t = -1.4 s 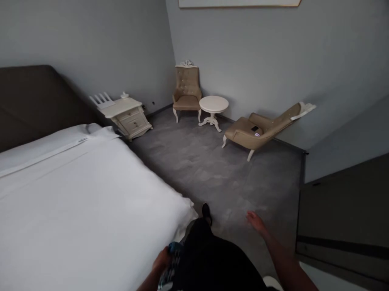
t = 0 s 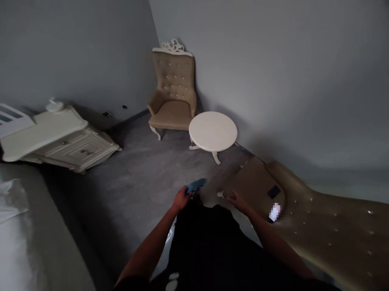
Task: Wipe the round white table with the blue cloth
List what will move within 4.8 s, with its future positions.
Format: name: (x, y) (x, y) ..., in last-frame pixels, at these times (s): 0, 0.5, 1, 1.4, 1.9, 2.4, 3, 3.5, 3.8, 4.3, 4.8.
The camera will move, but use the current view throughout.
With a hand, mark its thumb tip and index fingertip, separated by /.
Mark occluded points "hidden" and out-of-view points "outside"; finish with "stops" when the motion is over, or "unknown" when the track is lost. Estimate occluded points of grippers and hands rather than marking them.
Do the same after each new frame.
blue patterned folded cloth: (195, 187) (233, 137) (230, 126) (229, 131) (229, 131) (235, 130) (212, 115) (194, 131) (210, 115) (210, 118) (203, 131)
left hand: (191, 195)/(191, 192) (211, 139)/(207, 140) (217, 150)/(213, 151) (211, 147)/(206, 148) (204, 145)/(200, 147) (207, 145)/(204, 146) (202, 145)/(199, 147) stops
right hand: (227, 200)/(228, 194) (238, 135)/(239, 136) (236, 130)/(233, 131) (227, 135)/(225, 132) (227, 135)/(224, 132) (232, 132)/(230, 128) (208, 115)/(208, 112) (192, 133)/(189, 131) (207, 116)/(206, 113) (206, 121)/(205, 118) (201, 135)/(197, 132)

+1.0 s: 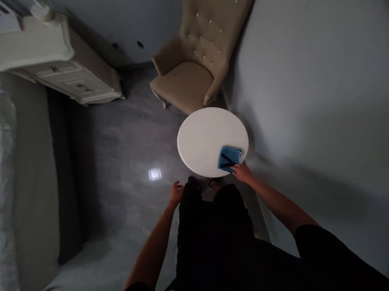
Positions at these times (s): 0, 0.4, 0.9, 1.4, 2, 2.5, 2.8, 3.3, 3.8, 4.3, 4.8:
blue patterned folded cloth: (230, 158) (230, 159) (230, 159) (239, 161) (226, 118) (184, 131) (223, 117) (218, 124) (194, 139) (241, 136) (184, 149)
left hand: (184, 186)/(181, 181) (190, 167)/(184, 164) (186, 157)/(180, 156) (187, 161)/(184, 158) (183, 157)/(179, 155) (183, 157)/(178, 155) (183, 157)/(179, 155) (183, 157)/(179, 156) (184, 157)/(180, 156) (184, 158)/(180, 156) (181, 161)/(178, 159)
right hand: (234, 172)/(231, 168) (222, 163)/(223, 156) (222, 163)/(223, 155) (232, 162)/(235, 155) (219, 117)/(223, 111) (178, 135)/(177, 128) (216, 117)/(219, 111) (209, 126)/(212, 118) (186, 145)/(186, 136) (235, 134)/(240, 128) (177, 157)/(175, 149)

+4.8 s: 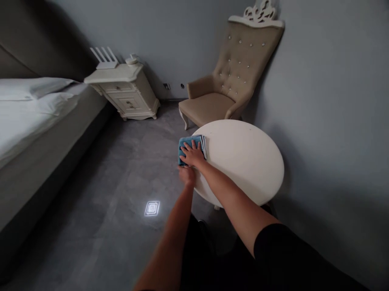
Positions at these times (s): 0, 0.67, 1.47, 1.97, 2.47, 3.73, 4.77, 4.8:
blue patterned folded cloth: (192, 150) (276, 157) (228, 151) (266, 159) (194, 153) (207, 172) (200, 184) (202, 185)
left hand: (184, 167)/(181, 165) (184, 165)/(187, 165) (180, 163)/(180, 165) (180, 164)/(184, 165) (177, 165)/(178, 164) (193, 203)/(190, 206) (188, 214)/(186, 209) (187, 215)/(186, 209)
right hand: (180, 156)/(181, 147) (268, 154)/(274, 149) (218, 154)/(221, 145) (250, 157)/(257, 150) (184, 162)/(185, 151) (194, 184)/(197, 167) (188, 200)/(187, 183) (190, 200)/(188, 184)

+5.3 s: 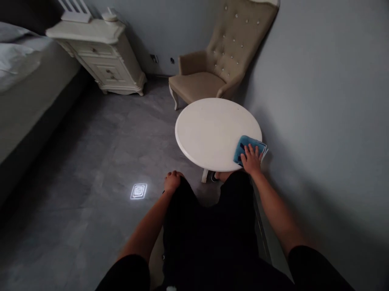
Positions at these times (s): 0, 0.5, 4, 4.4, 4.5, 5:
blue patterned folded cloth: (250, 152) (205, 159) (248, 139) (227, 107) (217, 102) (178, 132)
left hand: (177, 174)/(177, 172) (178, 176)/(179, 174) (164, 223)/(161, 217) (167, 204)/(166, 203) (167, 201)/(166, 200) (180, 193)/(179, 191)
right hand: (243, 154)/(245, 146) (192, 168)/(195, 156) (239, 137)/(234, 120) (217, 101)/(220, 98) (210, 99)/(213, 96) (168, 144)/(168, 137)

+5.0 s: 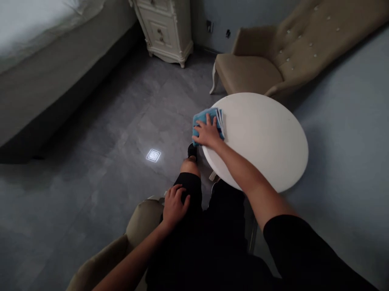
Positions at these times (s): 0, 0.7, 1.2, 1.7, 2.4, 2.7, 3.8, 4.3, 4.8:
blue patterned folded cloth: (208, 126) (294, 183) (301, 126) (236, 101) (284, 179) (300, 141) (278, 132) (246, 165) (264, 134)
left hand: (187, 195)/(187, 191) (216, 135)/(212, 127) (214, 111)/(210, 116) (202, 103)/(205, 104) unknown
right hand: (193, 136)/(195, 127) (277, 179)/(284, 168) (294, 118)/(304, 117) (222, 101)/(227, 93) (269, 178)/(273, 166) (287, 132)/(295, 129) (263, 129)/(271, 122) (230, 170)/(233, 154) (250, 131)/(258, 124)

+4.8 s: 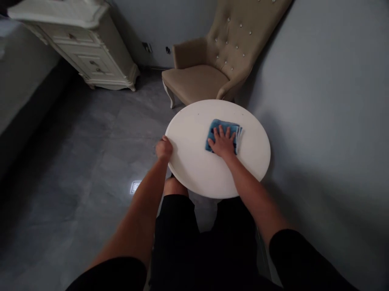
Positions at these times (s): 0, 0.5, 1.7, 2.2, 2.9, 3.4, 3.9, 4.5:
blue patterned folded cloth: (224, 137) (257, 172) (172, 153) (244, 189) (238, 110) (173, 132) (225, 184) (263, 139)
left hand: (163, 137)/(168, 142) (164, 136)/(168, 143) (139, 162)/(143, 159) (171, 175)/(169, 172) (165, 173)/(168, 176) (160, 176)/(163, 178) (161, 180)/(164, 181) (167, 174)/(169, 177)
right hand: (209, 140)/(216, 129) (242, 177)/(245, 160) (160, 168)/(159, 164) (231, 200)/(233, 185) (230, 102)/(234, 103) (160, 143)/(159, 135) (215, 203)/(209, 191) (261, 134)/(270, 129)

